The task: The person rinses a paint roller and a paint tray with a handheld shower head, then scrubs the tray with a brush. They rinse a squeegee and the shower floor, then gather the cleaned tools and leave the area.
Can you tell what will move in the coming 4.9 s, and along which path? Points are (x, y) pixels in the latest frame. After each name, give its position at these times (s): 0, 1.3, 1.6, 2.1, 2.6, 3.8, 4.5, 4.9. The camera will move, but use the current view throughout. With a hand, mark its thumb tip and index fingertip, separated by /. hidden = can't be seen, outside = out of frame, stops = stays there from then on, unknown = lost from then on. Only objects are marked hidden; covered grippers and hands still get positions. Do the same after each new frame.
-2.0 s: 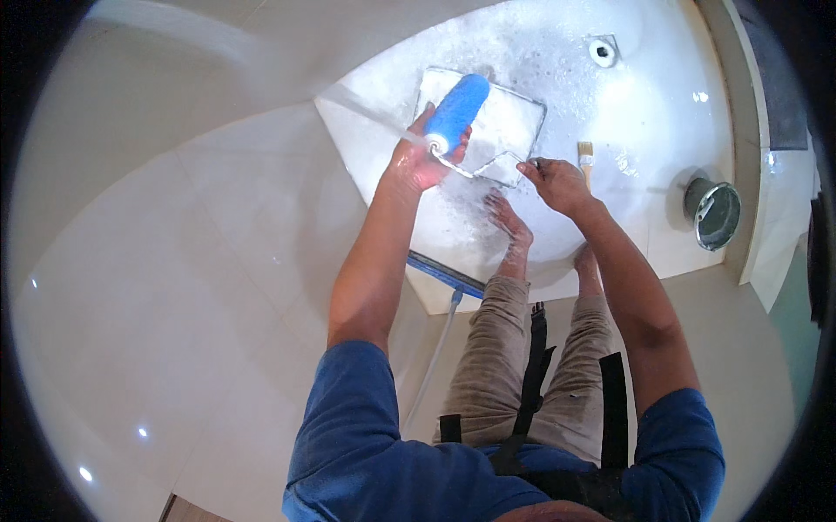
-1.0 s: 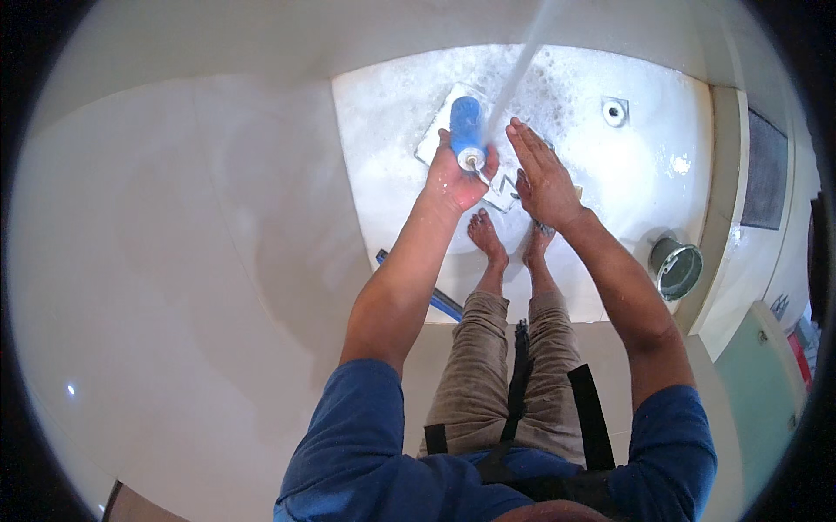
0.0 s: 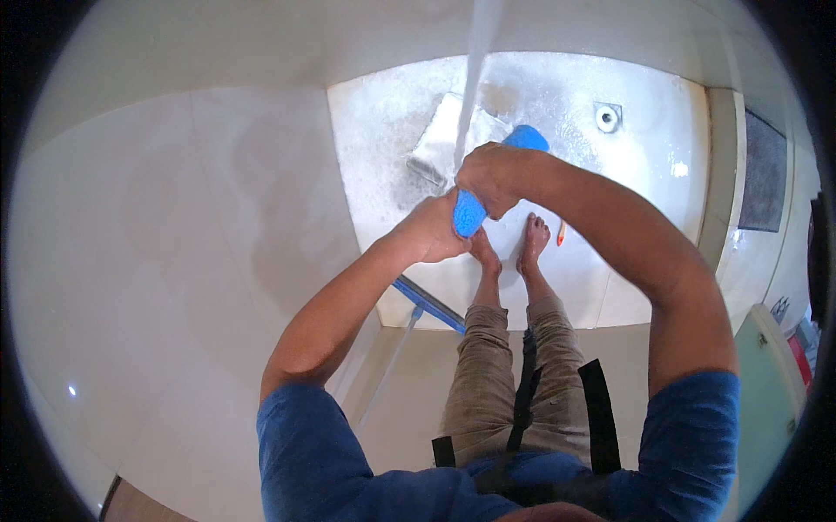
blue paint roller: (498, 179) (451, 153) (465, 171) (470, 175) (428, 166) (573, 291) (640, 293) (664, 275)
left hand: (471, 233)/(469, 201) (458, 141)/(463, 140) (432, 134)/(443, 115) (435, 129)/(429, 136) (364, 141)/(380, 145) (546, 237)/(555, 243) (644, 224)/(636, 240) (678, 252)/(682, 241)
right hand: (498, 192)/(483, 187) (460, 208)/(467, 204) (484, 226)/(463, 223) (491, 216)/(500, 198) (437, 190)/(441, 150) (570, 258)/(597, 221) (680, 330)/(706, 320) (640, 276)/(655, 250)

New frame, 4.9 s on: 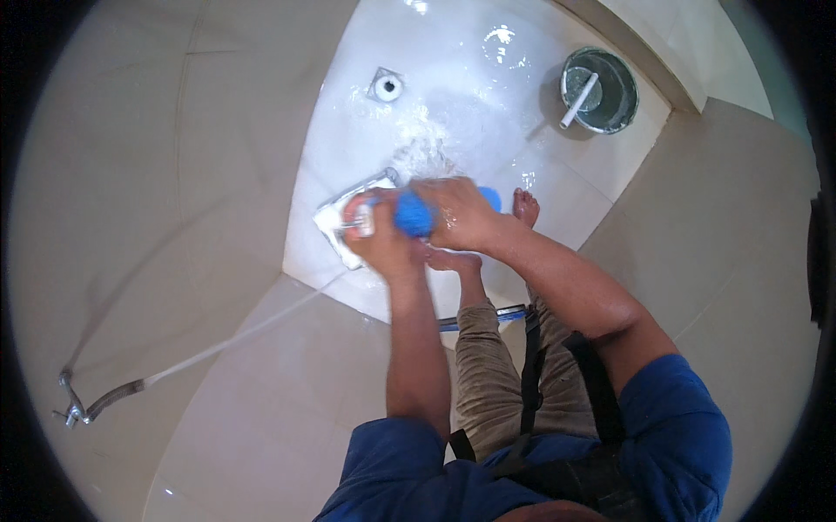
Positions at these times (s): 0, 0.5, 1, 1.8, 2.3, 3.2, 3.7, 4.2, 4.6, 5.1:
blue paint roller: (431, 211) (367, 230) (362, 259) (433, 280) (522, 139) (601, 74) stops
wooden-handled paintbrush: (458, 178) (458, 178) (458, 178) (458, 178) (458, 178) (458, 178) (461, 181) (457, 190) (408, 243) (399, 242)
left hand: (387, 200)/(374, 192) (317, 234)/(305, 239) (302, 264)/(292, 265) (428, 303)/(479, 270) (507, 108)/(459, 93) (478, 275)/(468, 273) (450, 286)/(449, 283) (442, 296)/(448, 292) (409, 257)/(415, 254) (414, 249)/(410, 247)
right hand: (430, 231)/(413, 197) (391, 221)/(386, 206) (416, 245)/(406, 216) (490, 197)/(483, 130) (574, 211)/(578, 220) (627, 148)/(613, 155) (486, 195)/(497, 184) (479, 203)/(482, 194) (436, 240)/(432, 236) (410, 241)/(404, 231)

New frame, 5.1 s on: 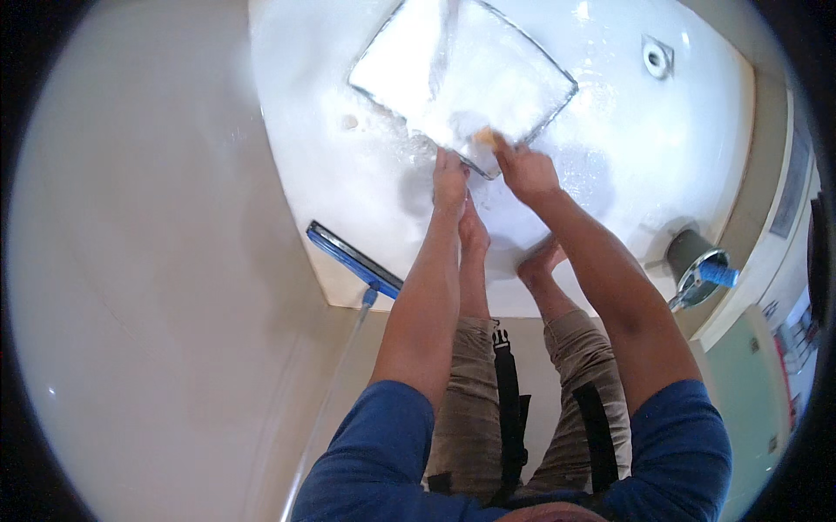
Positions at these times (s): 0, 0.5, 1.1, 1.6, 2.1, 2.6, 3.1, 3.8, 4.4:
paint-stained roller tray: (461, 77) (462, 83) (467, 114) (471, 115) (454, 105) (443, 95) (454, 105) (395, 90) (368, 100)
wooden-handled paintbrush: (496, 142) (395, 89) (433, 50) (472, 35) (401, 81) (382, 84) (393, 85) (472, 155) (449, 69)
left hand: (459, 158)/(446, 146) (468, 164)/(444, 150) (463, 181)/(442, 165) (457, 178)/(452, 164) (415, 159)/(420, 154) (401, 146)/(414, 149) (413, 155)/(426, 159) (386, 145)/(387, 137) (377, 147)/(374, 141)
right hand: (499, 155)/(499, 136) (402, 86)/(415, 84) (449, 55)/(453, 53) (482, 44)/(486, 41) (433, 82)/(442, 81) (400, 90)/(394, 79) (423, 92)/(438, 90) (523, 182)/(519, 165) (478, 82)/(477, 75)

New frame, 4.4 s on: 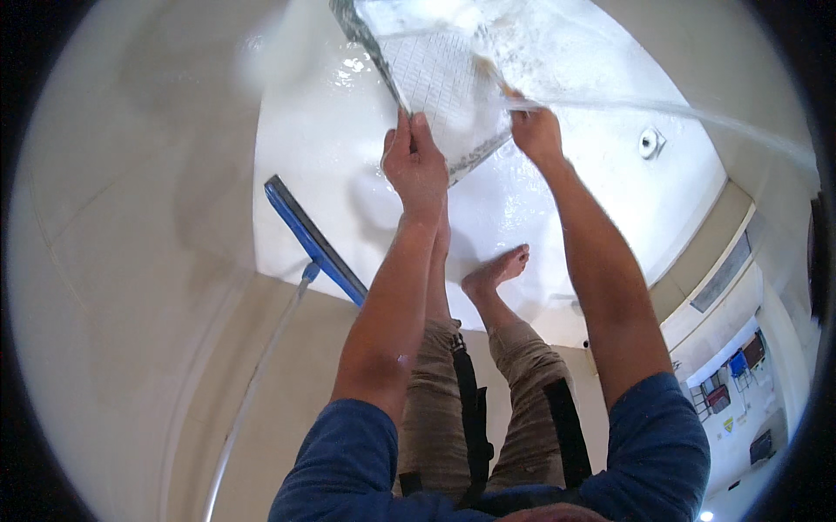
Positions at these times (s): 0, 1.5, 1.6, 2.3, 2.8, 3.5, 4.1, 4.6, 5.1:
paint-stained roller tray: (434, 76) (455, 107) (452, 106) (449, 106) (451, 104) (448, 107) (481, 71) (465, 68) (437, 92)
wooden-handled paintbrush: (502, 84) (500, 81) (501, 81) (496, 80) (498, 64) (465, 119) (478, 171) (507, 154) (522, 137)
left hand: (423, 122)/(413, 115) (438, 188)/(427, 168) (439, 189)/(428, 170) (416, 178)/(407, 159) (434, 182)/(425, 162) (425, 174)/(415, 158) (436, 105)/(431, 101) (428, 108)/(419, 103) (431, 146)/(409, 130)
right hand: (514, 104)/(512, 97) (507, 70)/(514, 79) (508, 72)/(512, 81) (504, 81)/(503, 77) (504, 73)/(506, 72) (479, 149)/(474, 138) (496, 197)/(487, 180) (523, 177)/(518, 164) (530, 149)/(529, 143)

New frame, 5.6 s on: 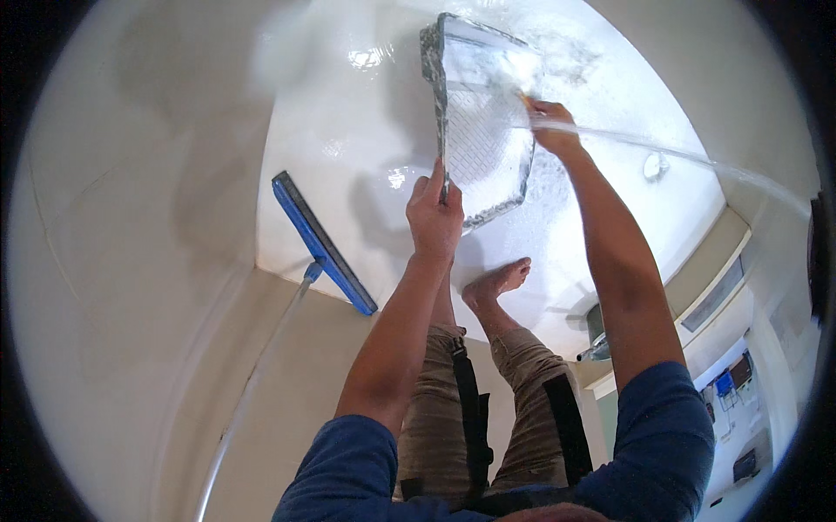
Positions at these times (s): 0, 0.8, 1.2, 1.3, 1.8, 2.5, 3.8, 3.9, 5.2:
paint-stained roller tray: (481, 120) (509, 165) (509, 164) (510, 164) (513, 162) (523, 148) (466, 121) (459, 109) (460, 82)
wooden-handled paintbrush: (525, 100) (493, 117) (490, 78) (497, 89) (499, 88) (491, 138) (493, 105) (496, 63) (478, 180)
left hand: (448, 186)/(437, 158) (452, 178)/(452, 171) (455, 169)/(454, 165) (456, 165)/(455, 163) (462, 162)/(458, 162) (461, 137)/(462, 153) (429, 175)/(416, 139) (420, 170)/(412, 129) (438, 149)/(424, 115)
right hand: (531, 102)/(531, 100) (505, 120)/(498, 118) (503, 92)/(503, 86) (510, 102)/(511, 93) (509, 95)/(510, 93) (511, 162)/(509, 163) (516, 128)/(511, 108) (509, 92)/(505, 71) (495, 203)/(495, 190)

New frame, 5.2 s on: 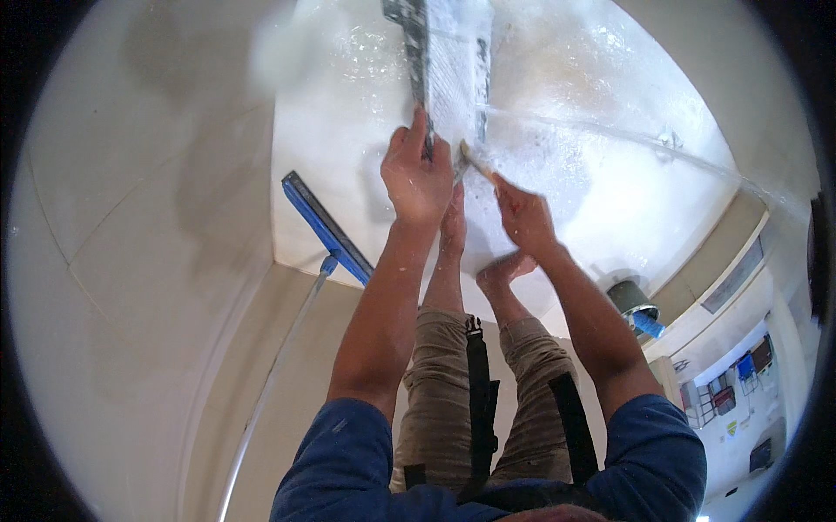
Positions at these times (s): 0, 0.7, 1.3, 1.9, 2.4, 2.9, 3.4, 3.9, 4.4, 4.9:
paint-stained roller tray: (451, 72) (436, 67) (459, 79) (547, 167) (571, 175) (535, 189) (529, 166) (530, 149) (543, 163) (574, 157)
wooden-handled paintbrush: (482, 167) (510, 107) (531, 140) (676, 215) (704, 247) (652, 220) (611, 217) (578, 226) (604, 245) (656, 240)
left hand: (436, 140)/(419, 108) (420, 110)/(407, 104) (439, 136)/(429, 113) (474, 193)/(476, 186) (482, 204)/(487, 202) (459, 198)/(452, 198) (521, 158)/(498, 160) (551, 138)/(522, 132) (493, 128)/(480, 133) (475, 153)/(471, 146)
right hand: (501, 188)/(500, 175) (515, 132)/(516, 126) (544, 175)/(549, 157) (665, 247)/(650, 250) (681, 269)/(661, 268) (628, 235)/(618, 240) (591, 233)/(577, 238) (562, 237)/(551, 239) (583, 261)/(575, 260) (619, 257)/(619, 265)

